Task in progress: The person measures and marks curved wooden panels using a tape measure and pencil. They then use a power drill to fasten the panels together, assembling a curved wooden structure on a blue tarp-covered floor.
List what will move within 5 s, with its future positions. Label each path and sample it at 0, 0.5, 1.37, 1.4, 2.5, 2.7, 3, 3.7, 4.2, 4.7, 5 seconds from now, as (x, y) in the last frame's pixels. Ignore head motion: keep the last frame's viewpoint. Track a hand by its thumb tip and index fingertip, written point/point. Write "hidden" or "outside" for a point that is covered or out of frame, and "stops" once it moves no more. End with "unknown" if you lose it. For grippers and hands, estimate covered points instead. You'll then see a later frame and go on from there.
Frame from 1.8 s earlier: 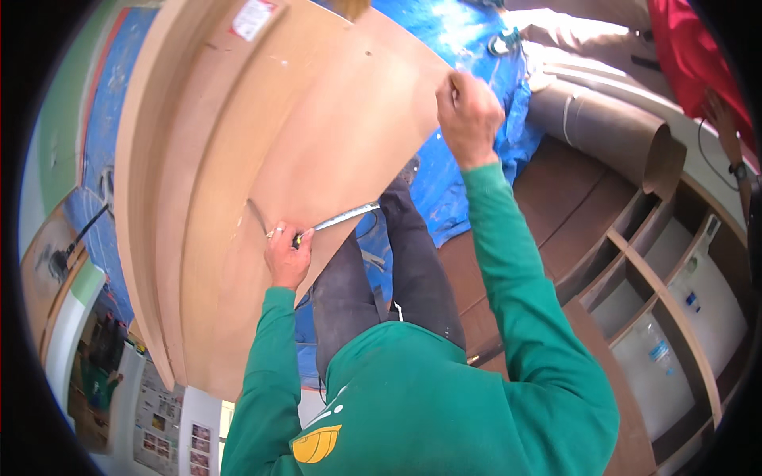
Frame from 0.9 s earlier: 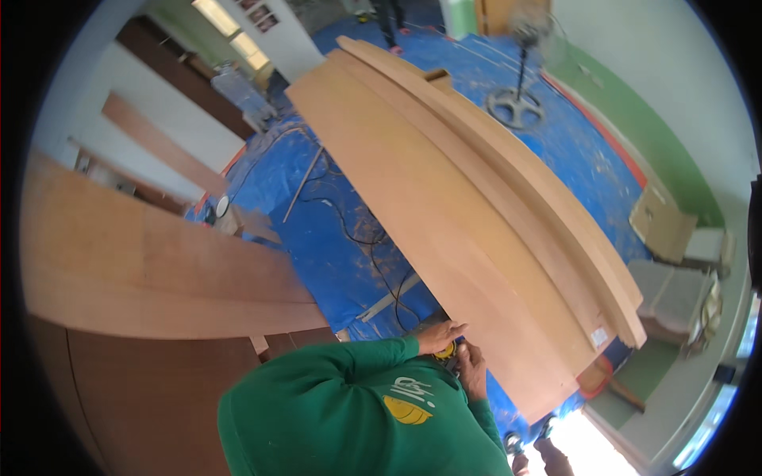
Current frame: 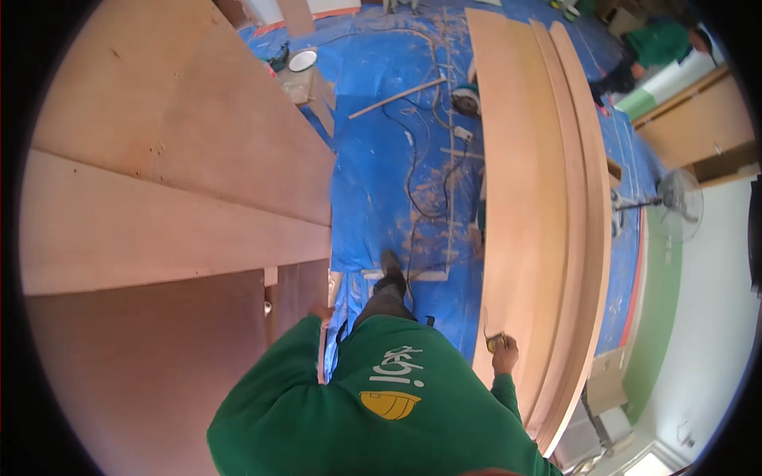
yellow and black tape measure: (495, 344) (529, 255) (537, 74) (537, 74) (537, 74) (537, 74) (537, 74) (537, 74) hidden hidden hidden
long plywood strip with a white label: (574, 202) (574, 202) (574, 202) (574, 202) (574, 202) (574, 202) (574, 202) (574, 202) (540, 36) (494, 39) (487, 40)
left hand: (335, 306)/(332, 317) (346, 247)/(347, 255) (328, 121)/(327, 130) (330, 116)/(329, 124) (470, 8)/(467, 13) (484, 13)/(482, 18) (535, 32)/(529, 34) (528, 40)/(549, 47) (530, 21)/(545, 25) (482, 21)/(500, 23) (474, 21)/(492, 24)
right hand: (497, 342)/(504, 337) (534, 242)/(544, 242) (528, 103)/(539, 109) (531, 106)/(541, 111) (393, 63)/(395, 68) (432, 35)/(428, 37) (337, 22)/(333, 25) outside outside (401, 1)/(394, 4) outside/(394, 2)

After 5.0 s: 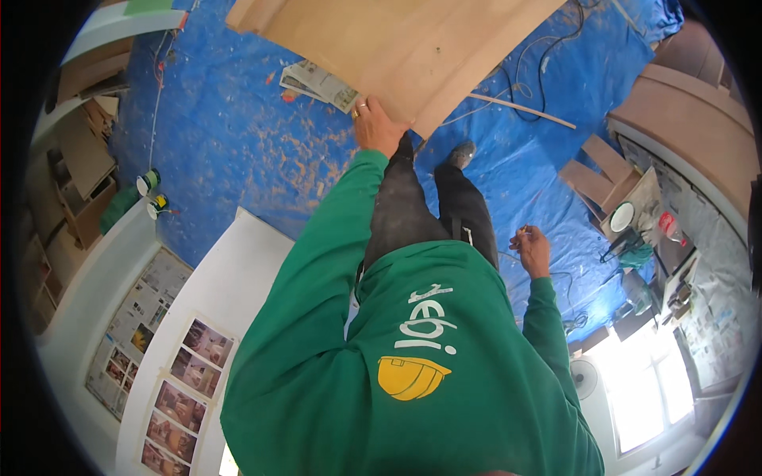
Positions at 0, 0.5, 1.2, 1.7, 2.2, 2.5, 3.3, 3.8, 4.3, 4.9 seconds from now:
short yellow pencil: (526, 232) hidden hidden (352, 66) (352, 66) (334, 76) (293, 3) stops
long plywood strip with a white label: (441, 57) (425, 62) (400, 83) (422, 65) (412, 66) (423, 56) (386, 83) (381, 89) stops
left hand: (410, 118)/(373, 96) (384, 102)/(386, 104) (396, 105)/(399, 111) (386, 109)/(390, 113) (365, 90)/(367, 97) (339, 77)/(343, 83) (382, 106)/(361, 83) (376, 97)/(364, 86) stops
right hand: (519, 230)/(518, 231) (475, 136)/(478, 139) (369, 48)/(380, 50) (465, 114)/(466, 115) (410, 91)/(416, 101) (416, 95)/(425, 106) (414, 89)/(418, 102) stops

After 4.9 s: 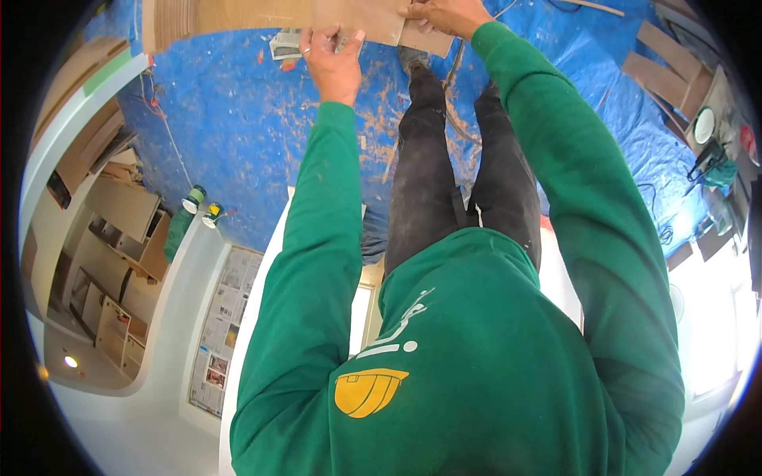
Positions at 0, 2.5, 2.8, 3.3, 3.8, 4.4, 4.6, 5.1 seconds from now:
long plywood strip with a white label: (363, 18) hidden outside outside outside outside hidden hidden
left hand: (365, 33)/(341, 26) (346, 23)/(361, 28) (344, 15)/(360, 26) (328, 40)/(339, 56) (338, 50)/(354, 56) (368, 41)/(380, 70) (489, 111)/(475, 131) (603, 191)/(611, 194)
right hand: (403, 9)/(417, 16) (558, 172)/(560, 169) (546, 259)/(543, 264) (603, 201)/(601, 204) (654, 144)/(651, 144) (679, 132)/(675, 134) (680, 113)/(678, 108) outside

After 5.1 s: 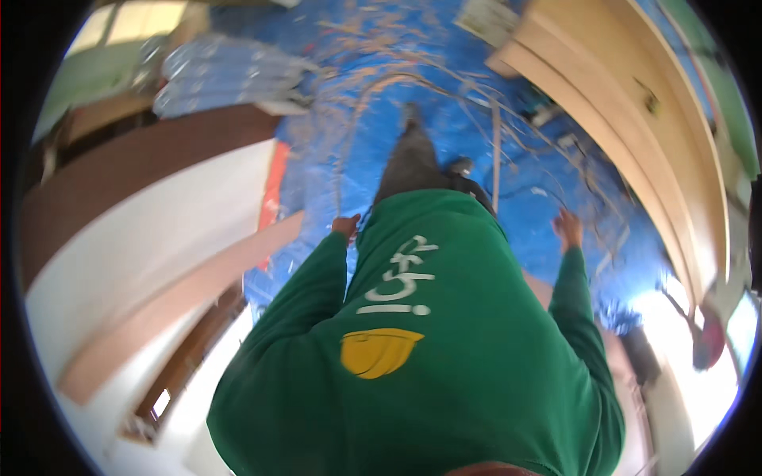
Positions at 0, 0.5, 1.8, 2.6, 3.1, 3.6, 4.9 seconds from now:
long plywood strip with a white label: (619, 119) (619, 119) (619, 119) (619, 119) (648, 121) (615, 174) (629, 99)
left hand: (359, 217)/(355, 229) (334, 163)/(332, 166) (418, 146)/(417, 143) (609, 124)/(595, 94) (617, 115)/(594, 99) (611, 135)/(597, 105) (496, 34)/(473, 32)
right hand: (557, 211)/(555, 210) (463, 251)/(464, 255) (499, 272)/(494, 276) (519, 272)/(521, 273) (629, 197)/(633, 194) (616, 199)/(619, 199) (609, 212)/(610, 208)

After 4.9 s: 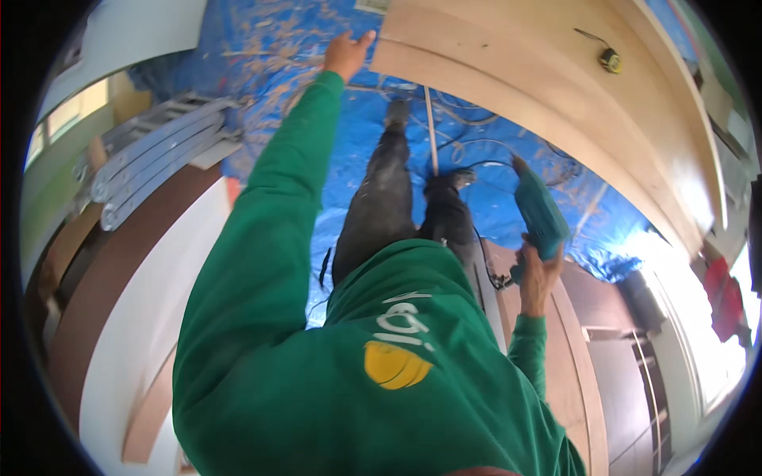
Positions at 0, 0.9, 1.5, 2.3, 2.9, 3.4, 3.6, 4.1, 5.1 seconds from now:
long plywood strip with a white label: (566, 77) (555, 69) (524, 72) (537, 40) (542, 42) (545, 42) (596, 94) stops
teal corded power drill: (539, 214) (532, 84) (536, 63) (533, 59) (531, 58) (535, 63) (533, 66) (522, 60) (508, 40)
left hand: (373, 33)/(352, 36) (408, 27)/(388, 42) (416, 28)/(407, 13) (412, 28)/(394, 17) (412, 28)/(399, 12) (411, 28)/(402, 10) (411, 23)/(402, 6) (409, 29)/(399, 15) (352, 175)/(333, 167)
right hand: (531, 242)/(538, 232) (530, 112)/(550, 107) (534, 89)/(550, 89) (539, 87)/(555, 83) (533, 87)/(549, 82) (537, 95)/(551, 91) (536, 97)/(552, 90) (532, 89)/(548, 72) (514, 66)/(526, 59)

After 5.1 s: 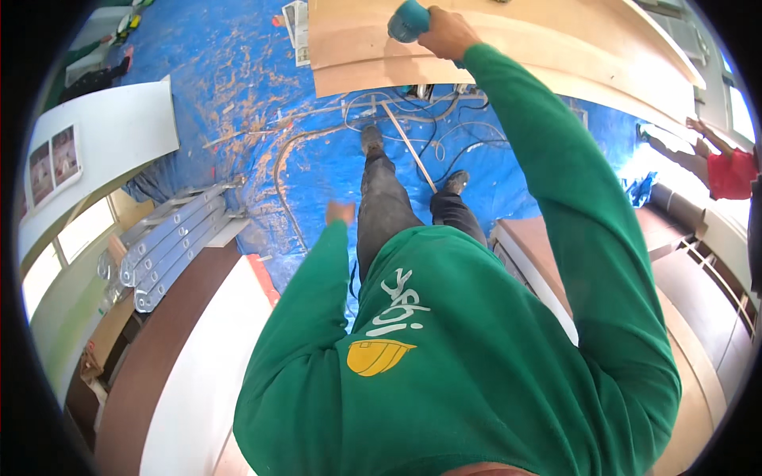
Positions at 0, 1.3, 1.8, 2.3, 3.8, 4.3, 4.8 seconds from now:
teal corded power drill: (408, 21) (697, 323) (700, 287) (683, 244) (707, 179) (708, 157) (707, 151)
left hand: (351, 201)/(333, 201) (454, 150)/(440, 151) (583, 85)/(571, 79) (606, 132)/(596, 128) (670, 128)/(672, 109) stops
right hand: (422, 37)/(431, 29) (690, 330)/(689, 318) (695, 287)/(696, 290) (682, 246)/(682, 251) (708, 184)/(708, 182) (708, 162)/(709, 158) (708, 157)/(708, 153)

